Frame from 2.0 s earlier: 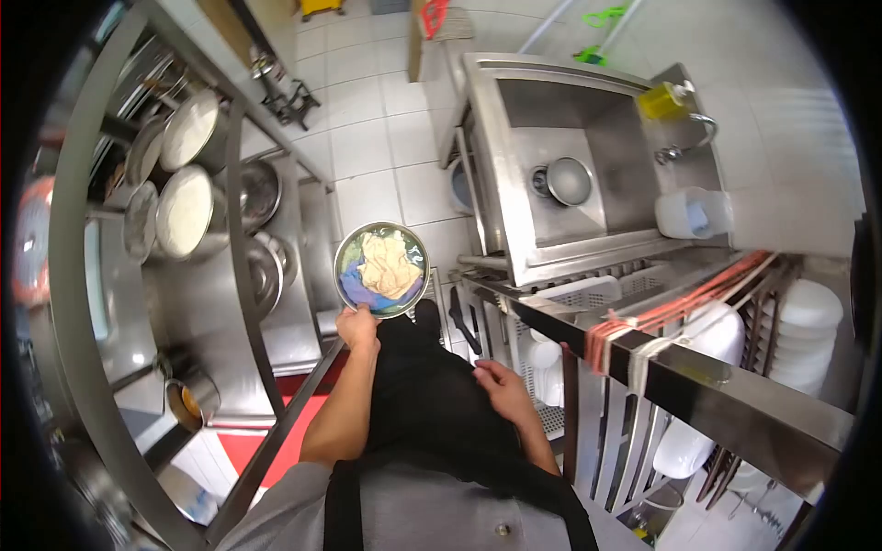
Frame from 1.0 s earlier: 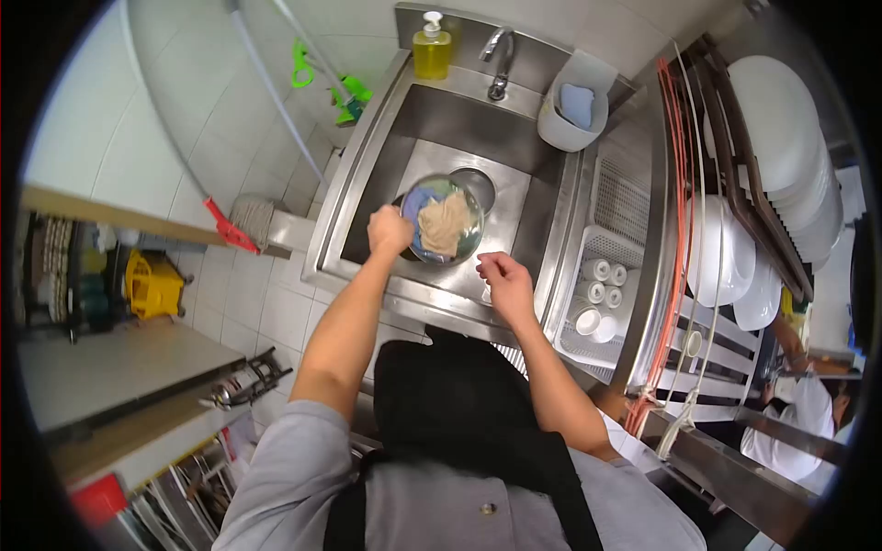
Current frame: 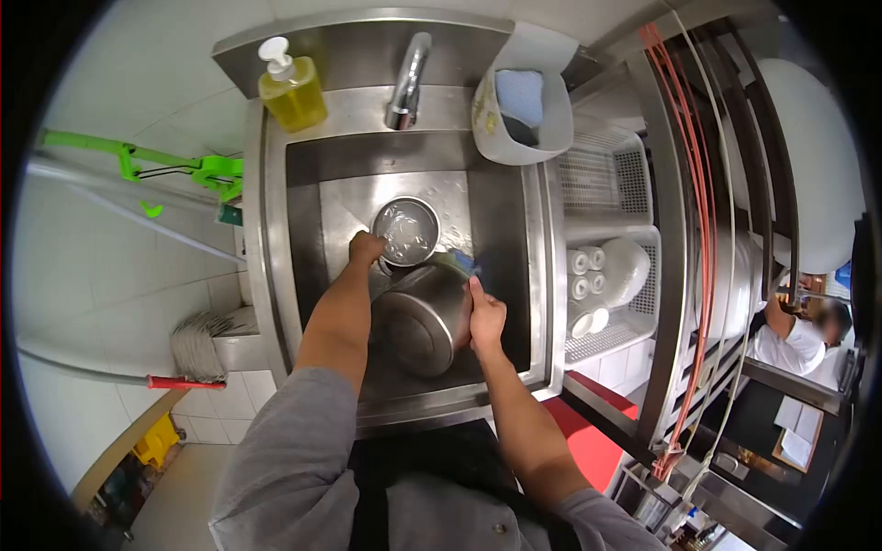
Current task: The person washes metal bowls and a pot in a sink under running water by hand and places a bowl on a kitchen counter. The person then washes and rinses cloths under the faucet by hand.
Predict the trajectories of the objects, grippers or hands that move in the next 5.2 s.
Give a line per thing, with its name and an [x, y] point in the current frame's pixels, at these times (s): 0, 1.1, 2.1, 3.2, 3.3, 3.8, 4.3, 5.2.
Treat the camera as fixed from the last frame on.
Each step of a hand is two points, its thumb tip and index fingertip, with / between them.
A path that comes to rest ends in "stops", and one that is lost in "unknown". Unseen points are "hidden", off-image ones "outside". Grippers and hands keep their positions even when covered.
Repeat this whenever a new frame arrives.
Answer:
stainless steel pot: [422, 320] [419, 309] [386, 290] [384, 222] [387, 231] [389, 236] [384, 245] [402, 242]
bunch of yellow, blue and purple cloths: [459, 263] [451, 285] stops
small steel bowl: [407, 230] [246, 265] [256, 341] [256, 341] [256, 341] hidden hidden hidden
left hand: [383, 241]/[378, 248] [202, 305]/[215, 307] [362, 282]/[351, 288] [338, 255]/[332, 212] [334, 248]/[333, 207] [341, 228]/[351, 193] [352, 213]/[364, 193] [359, 252]/[363, 210]
right hand: [476, 282]/[467, 294] [456, 301]/[455, 308] [367, 335]/[367, 324] [360, 236]/[370, 236] [373, 206]/[378, 207] [390, 262]/[396, 256] [384, 290]/[386, 296] [348, 233]/[348, 230]

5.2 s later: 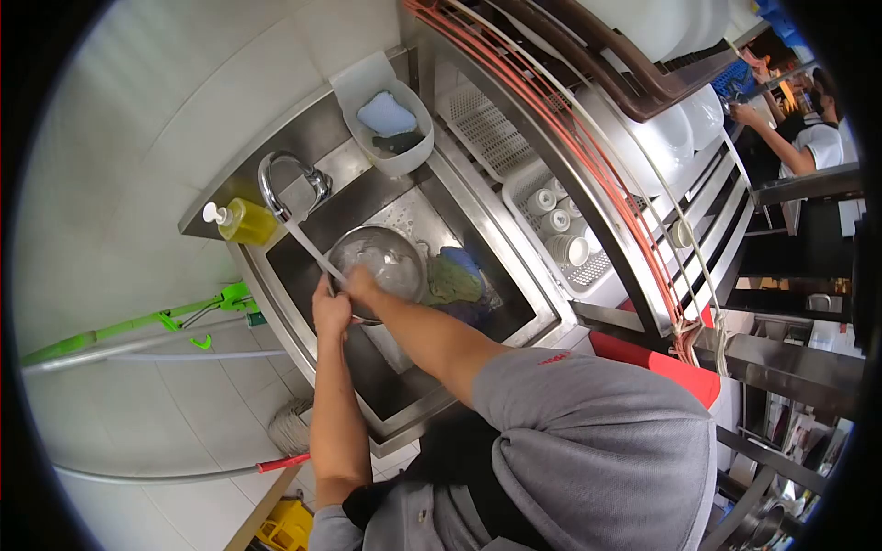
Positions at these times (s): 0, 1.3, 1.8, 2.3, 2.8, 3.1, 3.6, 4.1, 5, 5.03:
left hand: [341, 297]/[331, 268] [343, 290]/[346, 286] [335, 307]/[335, 281] [339, 270]/[333, 259] [344, 285]/[342, 274] [346, 303]/[341, 279] [343, 298]/[337, 274] [353, 281]/[348, 278] stops
right hand: [340, 288]/[341, 285] [360, 310]/[355, 295] [366, 291]/[364, 285] [352, 303]/[350, 295] [386, 317]/[384, 317] [387, 303]/[389, 299] [377, 293]/[379, 284] [374, 318]/[380, 313] [370, 319]/[374, 326] [371, 318]/[377, 324]

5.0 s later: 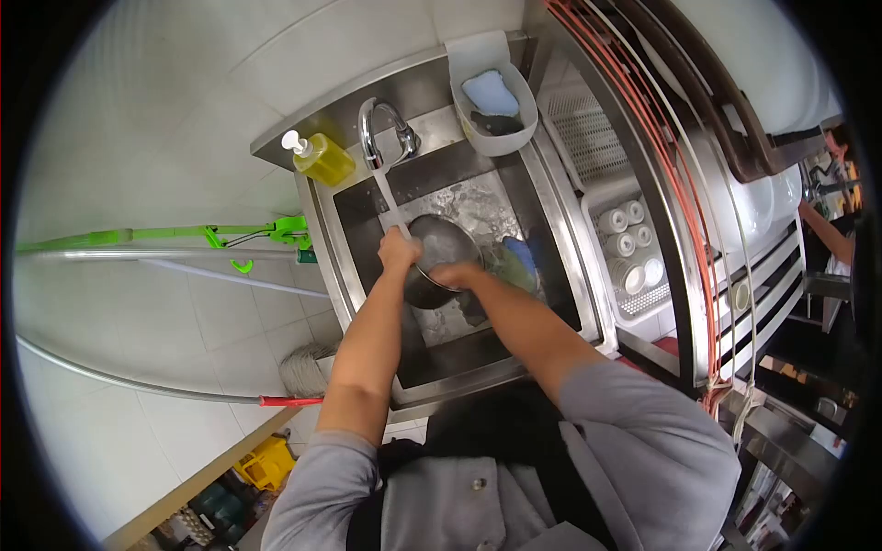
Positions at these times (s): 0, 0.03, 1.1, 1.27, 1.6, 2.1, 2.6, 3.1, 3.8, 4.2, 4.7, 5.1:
stainless steel pot: [440, 259] [438, 261] [438, 245] [429, 252] [420, 230] [417, 240] [426, 232] [439, 255] [433, 263] [427, 281] [433, 347] [583, 480]
left hand: [410, 244]/[407, 235] [409, 243]/[406, 237] [411, 265]/[417, 261] [408, 274]/[405, 259] [394, 269]/[375, 246] [372, 273]/[358, 242] [395, 217]/[390, 189] [401, 270]/[400, 247] [428, 258]/[438, 234] [426, 319]/[460, 301] [396, 357]/[429, 378] [534, 471]/[553, 499]
right hand: [421, 286]/[422, 295] [424, 286]/[427, 294] [394, 261]/[407, 260] [377, 236]/[389, 234] [409, 212]/[416, 210] [426, 263]/[427, 253] [419, 278]/[424, 273] [445, 266]/[447, 254] [431, 193]/[431, 196] [415, 186]/[415, 180] [550, 374]/[551, 359] [537, 461]/[539, 453]

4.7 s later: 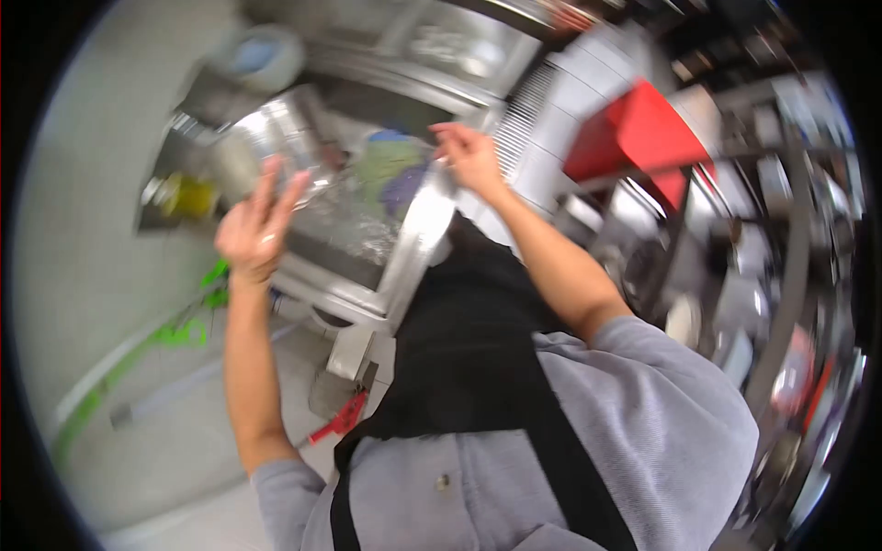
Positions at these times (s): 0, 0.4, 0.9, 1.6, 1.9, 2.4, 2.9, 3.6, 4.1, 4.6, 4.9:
stainless steel pot: [280, 147] [534, 133] [592, 213] [643, 223] [646, 232] [646, 232] [646, 232] [646, 232] hidden hidden hidden
perforated steel colander bowl: hidden [644, 264] [644, 264] [618, 320] [601, 323] [595, 330] [466, 215] [293, 139] [301, 187] [291, 182] [287, 147]
left hand: [272, 194]/[298, 173] [479, 169]/[526, 166] [572, 202]/[591, 178] [639, 211]/[635, 199] [564, 236]/[562, 236] [535, 280]/[534, 273] [406, 223]/[401, 201] [274, 142]/[278, 100] [292, 215]/[274, 205] [281, 209]/[271, 199] [276, 162]/[277, 155]
right hand: [443, 138]/[434, 132] [547, 245]/[541, 238] [607, 292]/[594, 295] [598, 345]/[597, 336] [574, 338]/[562, 334] [573, 337]/[568, 334] [499, 265]/[494, 252] [332, 201]/[341, 210] [235, 158]/[235, 167] [240, 195]/[266, 185] [219, 159]/[234, 167]

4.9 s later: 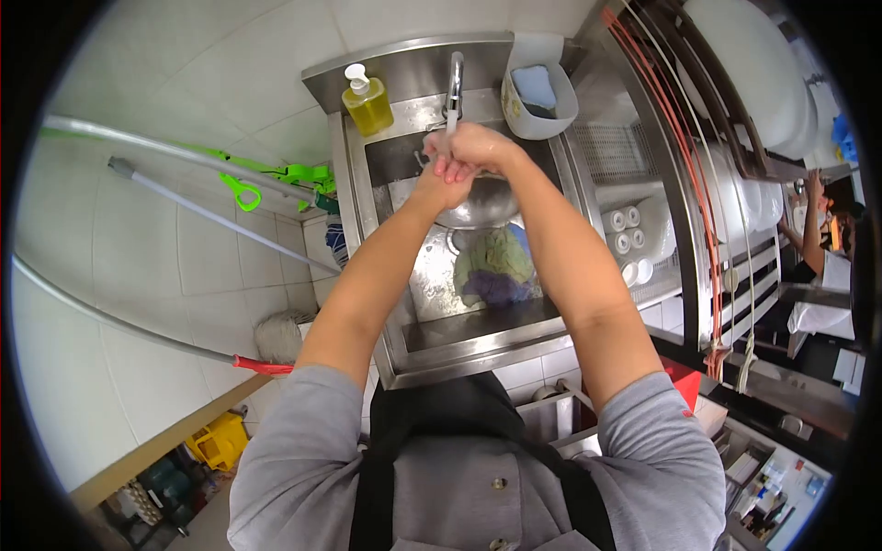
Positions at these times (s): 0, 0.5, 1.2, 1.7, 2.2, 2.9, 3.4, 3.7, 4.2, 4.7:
perforated steel colander bowl: [480, 196] [476, 235] [528, 389] [483, 446] outside [566, 453] [392, 506] outside outside outside
left hand: [457, 187]/[462, 180] [423, 219]/[473, 206] [459, 307]/[542, 315] [431, 366]/[504, 411] outside [544, 392]/[605, 402] [386, 484]/[400, 483] outside outside outside
right hand: [436, 143]/[436, 162] [583, 256]/[570, 246] [481, 454]/[491, 444] [366, 517]/[365, 514] [343, 515]/[344, 512] [346, 513]/[342, 508] [345, 508]/[343, 504] [352, 538]/[352, 534] [361, 547]/[359, 542] [359, 544]/[357, 537]

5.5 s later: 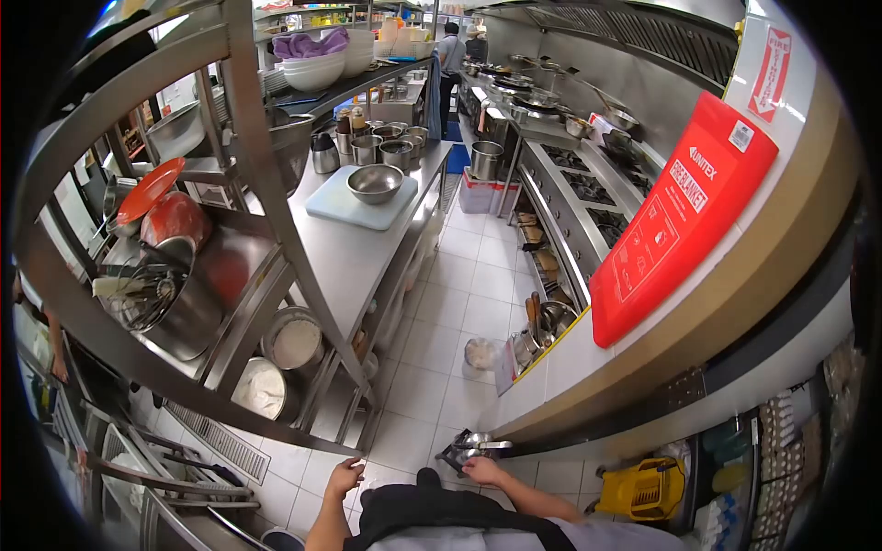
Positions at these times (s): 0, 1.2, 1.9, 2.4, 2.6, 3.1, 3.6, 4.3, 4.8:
left hand: [362, 468]/[359, 460] [292, 510]/[294, 504] [327, 509]/[328, 503] [326, 482]/[327, 476] [324, 482]/[325, 475] [318, 496]/[319, 490] [291, 471]/[292, 464] [285, 488]/[284, 480] [256, 505]/[248, 495]
right hand: [460, 469]/[463, 466] [379, 499]/[384, 493] [386, 479]/[386, 470] [424, 463]/[425, 456] [425, 463]/[426, 457] [417, 469]/[416, 463] [405, 459]/[403, 452] [384, 465]/[385, 461] [356, 488]/[351, 476]

